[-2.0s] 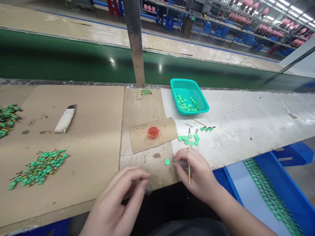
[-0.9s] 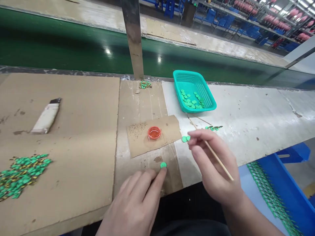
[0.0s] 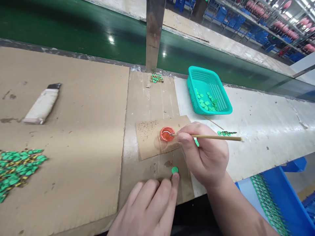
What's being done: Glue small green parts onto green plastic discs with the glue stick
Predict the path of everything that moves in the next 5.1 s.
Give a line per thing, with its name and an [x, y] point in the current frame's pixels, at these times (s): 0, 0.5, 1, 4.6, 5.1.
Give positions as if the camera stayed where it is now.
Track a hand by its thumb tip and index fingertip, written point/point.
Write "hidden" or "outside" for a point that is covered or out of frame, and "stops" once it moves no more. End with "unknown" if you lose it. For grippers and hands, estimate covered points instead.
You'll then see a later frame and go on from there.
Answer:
wooden glue stick with metal tip: [207, 137] [212, 138] [217, 205] [231, 201] [227, 199]
right hand: [179, 133]/[176, 143] [181, 134]/[177, 143] [199, 197]/[190, 192] [216, 196]/[199, 184] [203, 189]/[193, 185]

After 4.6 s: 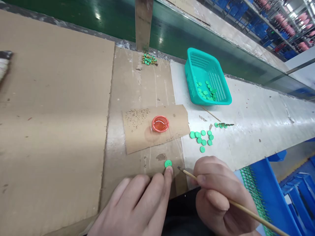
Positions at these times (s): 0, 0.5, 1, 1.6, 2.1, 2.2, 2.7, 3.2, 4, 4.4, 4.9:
wooden glue stick with metal tip: [232, 203] [227, 198] [223, 195] [197, 177] [209, 198] [212, 197] [233, 159] [221, 164] [219, 160] [217, 164] [198, 155]
small green and gold part: hidden hidden hidden hidden [157, 184] [162, 185] [163, 178] [164, 172] [177, 171] stops
right hand: [214, 195]/[195, 182] [199, 187]/[187, 181] [207, 191]/[200, 179] [180, 165]/[174, 179] [195, 175]/[186, 180] [205, 177]/[199, 174] [217, 166]/[236, 159] [217, 169]/[214, 176] [213, 168]/[214, 174] [213, 170]/[211, 174] [203, 170]/[192, 175]

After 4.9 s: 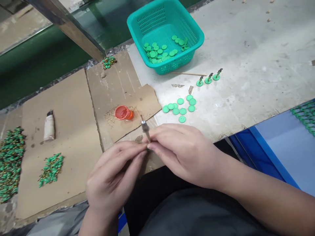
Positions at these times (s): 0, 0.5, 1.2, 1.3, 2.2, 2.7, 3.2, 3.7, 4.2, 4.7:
wooden glue stick with metal tip: [146, 132] [154, 125] [154, 140] [151, 142] [157, 124] [147, 135] [154, 122] [181, 120] [182, 121] [181, 132]
green plastic disc: [148, 148] [149, 147] hidden hidden [148, 148] [149, 147] [149, 147] [140, 162] [124, 205] [149, 157]
small green and gold part: [146, 148] [147, 147] hidden hidden [146, 149] [146, 149] [147, 149] [131, 162] [110, 200] [140, 155]
left hand: [141, 153]/[149, 148] [142, 153]/[148, 153] [141, 154]/[146, 155] [140, 155]/[146, 156] [140, 155]/[144, 154] [140, 156]/[144, 157] [141, 154]/[145, 155] [127, 161]/[123, 168] [111, 199]/[104, 198] [144, 152]/[140, 153]
right hand: [151, 145]/[142, 151] [149, 143]/[146, 151] [147, 150]/[140, 159] [147, 151]/[138, 160] [149, 142]/[144, 153] [145, 147]/[135, 154] [148, 140]/[144, 150] [163, 140]/[160, 146] [163, 143]/[160, 148] [182, 149]/[180, 154]

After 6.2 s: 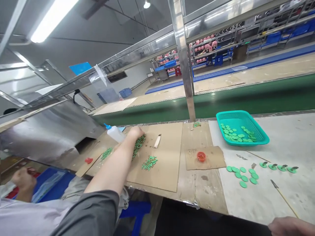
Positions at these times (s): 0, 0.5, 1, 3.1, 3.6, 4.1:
wooden glue stick with metal tip: [284, 198] [268, 191] [241, 195] [243, 160] [271, 233] [268, 233]
green plastic disc: [243, 184] [243, 184] hidden hidden hidden [218, 187]

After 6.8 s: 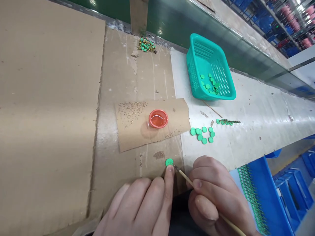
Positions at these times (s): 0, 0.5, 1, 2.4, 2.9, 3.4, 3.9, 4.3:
wooden glue stick with metal tip: [212, 205] [211, 204] [219, 190] [230, 155] [222, 153] [222, 155] [221, 146] [212, 146]
green plastic disc: hidden hidden [168, 165] [172, 166] [172, 166] [175, 165] [175, 164] [178, 164]
small green and gold part: hidden hidden hidden [173, 171] [168, 166] [175, 167] [174, 168] [177, 167]
right hand: [197, 196]/[188, 194] [196, 191]/[185, 188] [196, 171]/[184, 166] [212, 167]/[228, 159] [210, 162]/[213, 162] [212, 165]/[217, 164] [220, 159]/[221, 169] [213, 157]/[214, 169]

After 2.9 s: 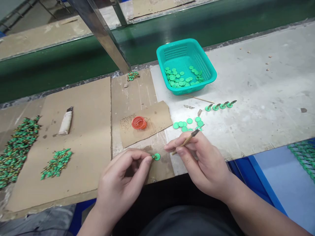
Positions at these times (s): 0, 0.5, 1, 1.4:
wooden glue stick with metal tip: [187, 141] [185, 142] [180, 134] [172, 136]
left hand: [145, 158]/[147, 164] [150, 164]/[153, 169] [149, 163]/[151, 165] [150, 163]/[151, 166]
right hand: [177, 150]/[171, 149] [175, 152]/[172, 150] [177, 146]/[175, 154] [172, 145]/[172, 155]

